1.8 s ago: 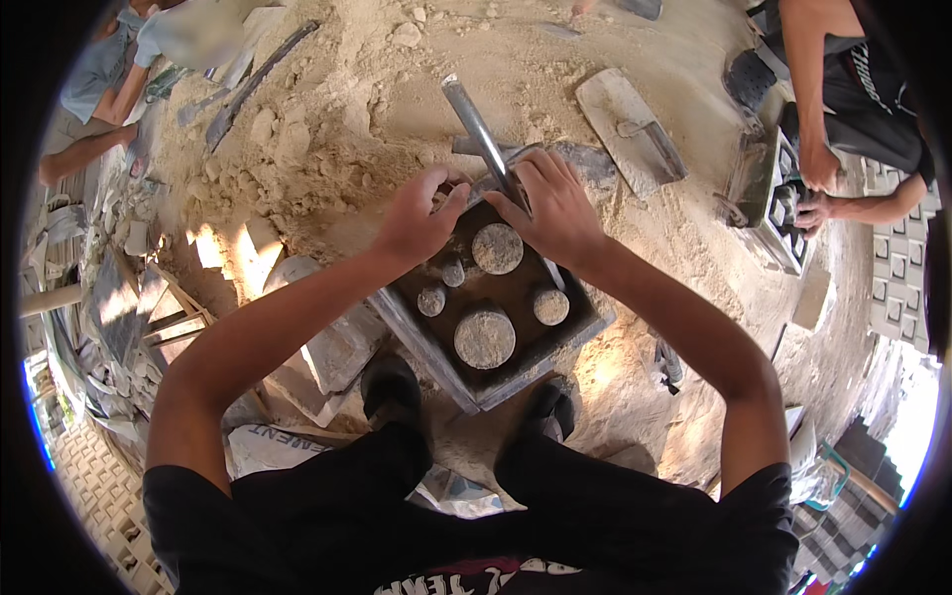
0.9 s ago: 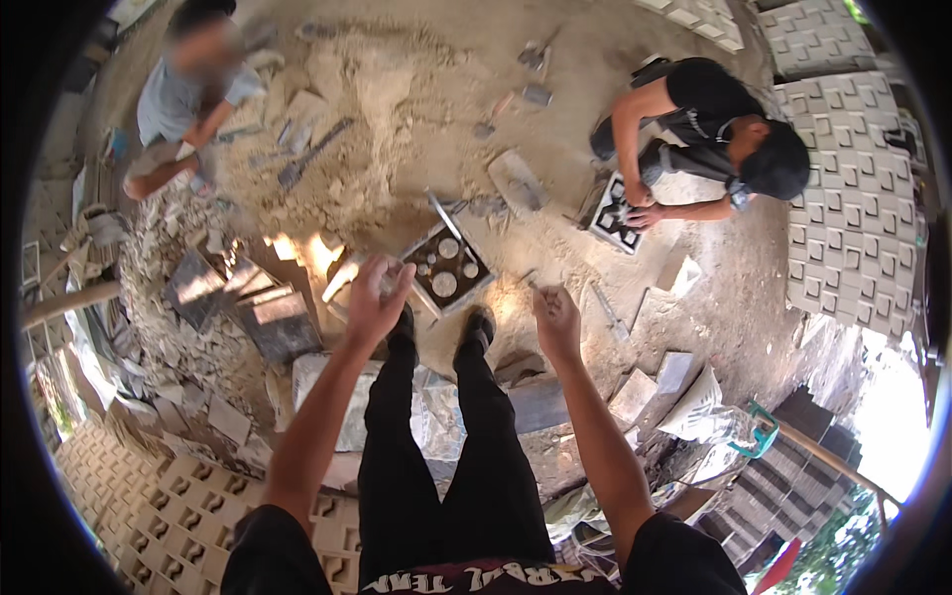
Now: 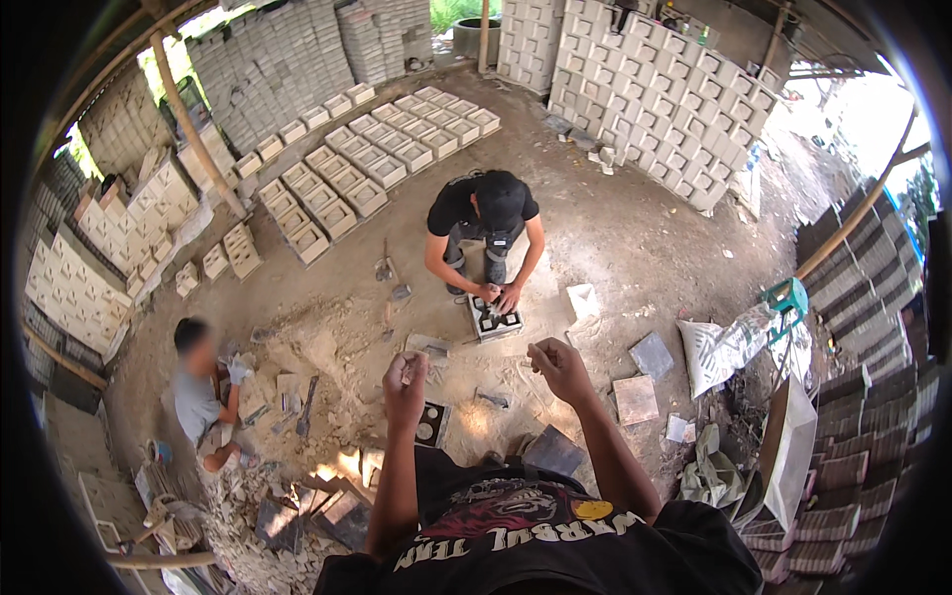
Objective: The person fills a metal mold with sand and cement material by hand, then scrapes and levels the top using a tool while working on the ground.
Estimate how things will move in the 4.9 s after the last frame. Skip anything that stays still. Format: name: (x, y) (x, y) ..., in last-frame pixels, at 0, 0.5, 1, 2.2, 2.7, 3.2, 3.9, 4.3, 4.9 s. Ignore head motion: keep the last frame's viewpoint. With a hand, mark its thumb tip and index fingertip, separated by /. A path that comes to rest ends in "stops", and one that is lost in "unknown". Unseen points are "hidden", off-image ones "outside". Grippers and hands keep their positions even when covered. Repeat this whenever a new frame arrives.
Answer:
left hand: (422, 360)/(423, 360) (534, 343)/(533, 342) (558, 384)/(556, 382) (617, 446)/(610, 444) (610, 427)/(606, 424) (558, 416)/(555, 416) (562, 473)/(560, 475) (538, 482)/(530, 489) (519, 487)/(524, 483)
right hand: (530, 350)/(532, 359) (621, 375)/(612, 385) (646, 432)/(616, 439) (683, 440)/(666, 462) (668, 440)/(651, 460) (654, 411)/(637, 433) (606, 438)/(611, 440) (572, 445)/(576, 430) (554, 420)/(549, 429)

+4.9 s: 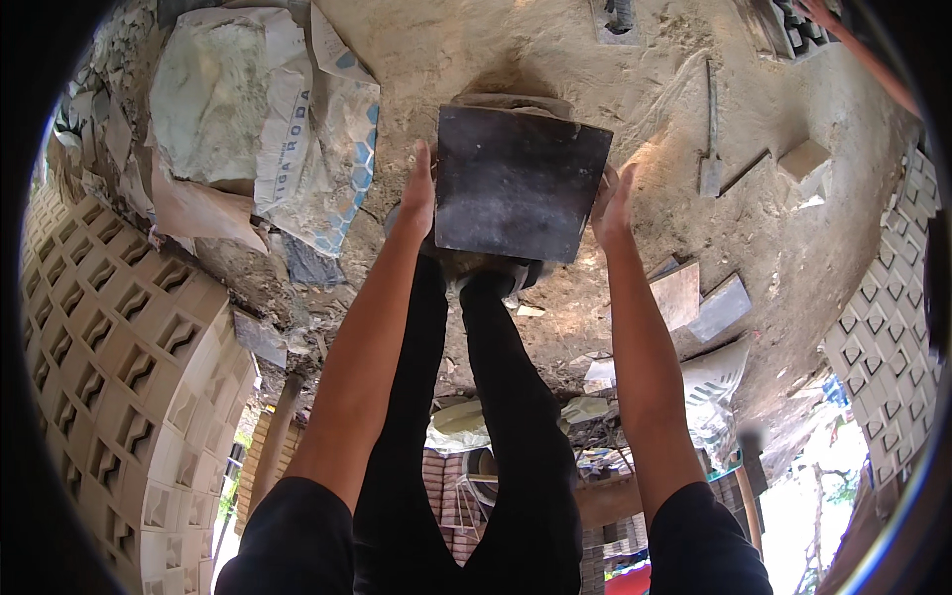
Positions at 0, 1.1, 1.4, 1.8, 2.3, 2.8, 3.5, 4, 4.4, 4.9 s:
dark square tile seat: (518, 183) (512, 99) (506, 112) (501, 94) stops
left hand: (417, 143)/(439, 148) (418, 55)/(426, 70) (421, 81)/(419, 100) (349, 152)/(355, 142) unknown
right hand: (623, 164)/(588, 157) (611, 88)/(579, 87) (613, 97)/(587, 113) (575, 204)/(587, 196) unknown

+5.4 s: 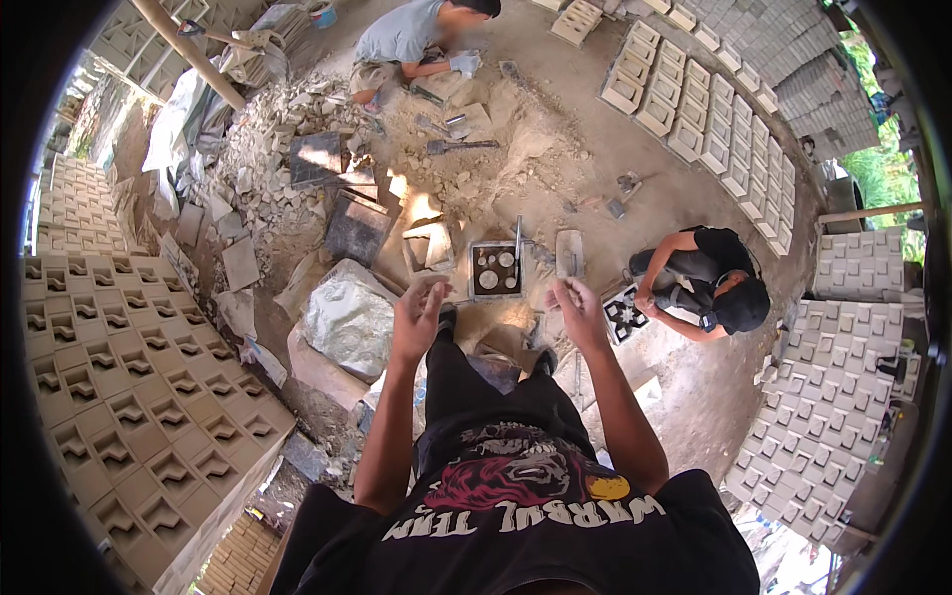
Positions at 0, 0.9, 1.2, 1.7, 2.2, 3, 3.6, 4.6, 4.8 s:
left hand: (441, 286)/(447, 283) (368, 265)/(381, 259) (382, 240)/(392, 234) (455, 257)/(454, 256) (503, 260)/(496, 249) (474, 247)/(460, 241) (470, 261)/(465, 266) (471, 261)/(459, 255) (476, 262)/(466, 250)
right hand: (557, 283)/(551, 289) (515, 235)/(513, 238) (532, 231)/(526, 235) (535, 250)/(532, 254) (514, 240)/(527, 226) (520, 231)/(540, 221) (517, 217)/(518, 231) (527, 233)/(522, 241) (525, 234)/(519, 243)

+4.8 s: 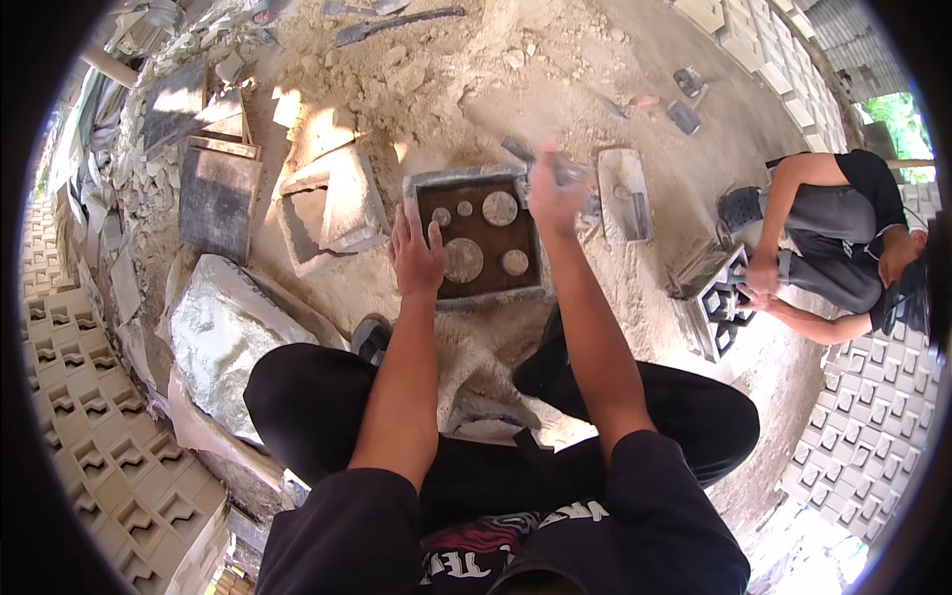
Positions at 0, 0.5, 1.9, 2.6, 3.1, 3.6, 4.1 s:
metal tamping rod: (550, 181) (566, 211) (547, 199) (544, 182) (547, 178) (546, 173) (543, 169)
right hand: (542, 138)/(529, 165) (550, 160)/(541, 174) (547, 156)/(538, 193) (554, 148)/(543, 171) (567, 141)/(560, 180) (561, 136)/(556, 171) (558, 136)/(550, 166)

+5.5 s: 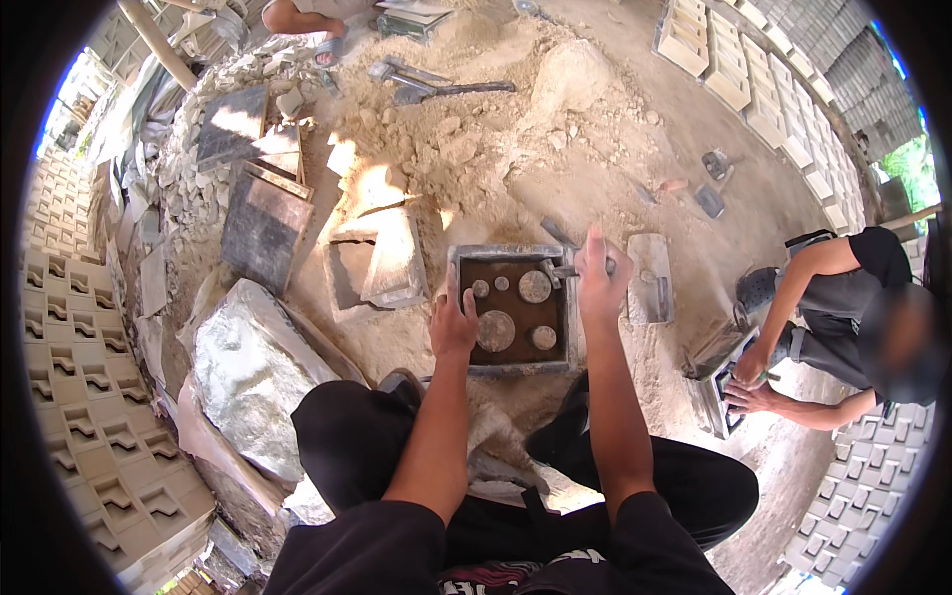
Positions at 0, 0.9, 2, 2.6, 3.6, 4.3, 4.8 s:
right hand: (588, 236)/(579, 268) (588, 235)/(579, 269) (578, 243)/(576, 277) (604, 233)/(596, 268) (578, 249)/(573, 279) (583, 246)/(580, 275) (582, 257)/(577, 288)

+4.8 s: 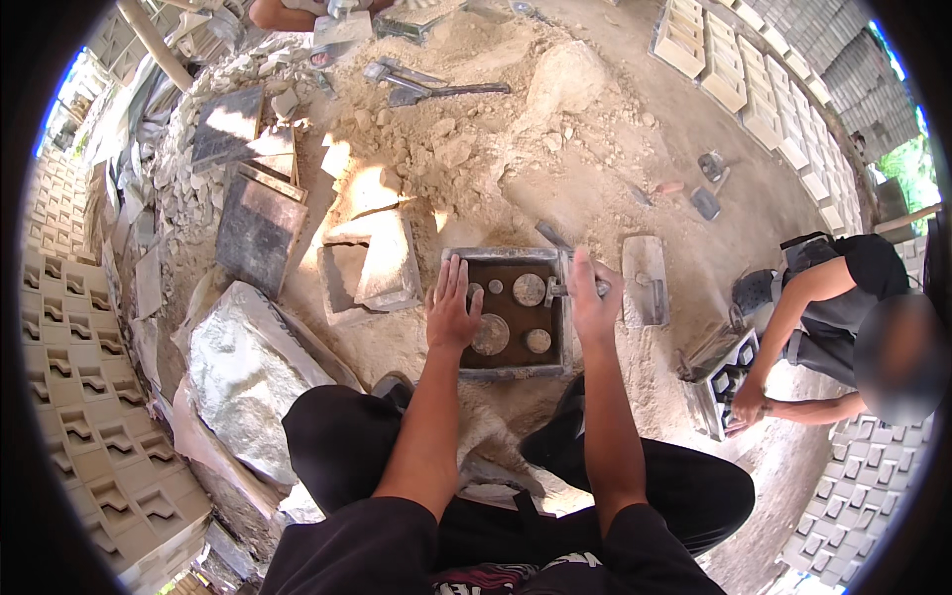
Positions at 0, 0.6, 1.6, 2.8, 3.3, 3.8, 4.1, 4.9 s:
metal tamping rod: (576, 290) (582, 281) (584, 279) (581, 251) (582, 281) stops
right hand: (577, 261)/(572, 292) (590, 243)/(579, 274) (590, 240)/(585, 270) (581, 215)/(582, 247) (577, 243)/(575, 275) (581, 258)/(576, 291) (589, 251)/(578, 281) (582, 253)/(579, 283)

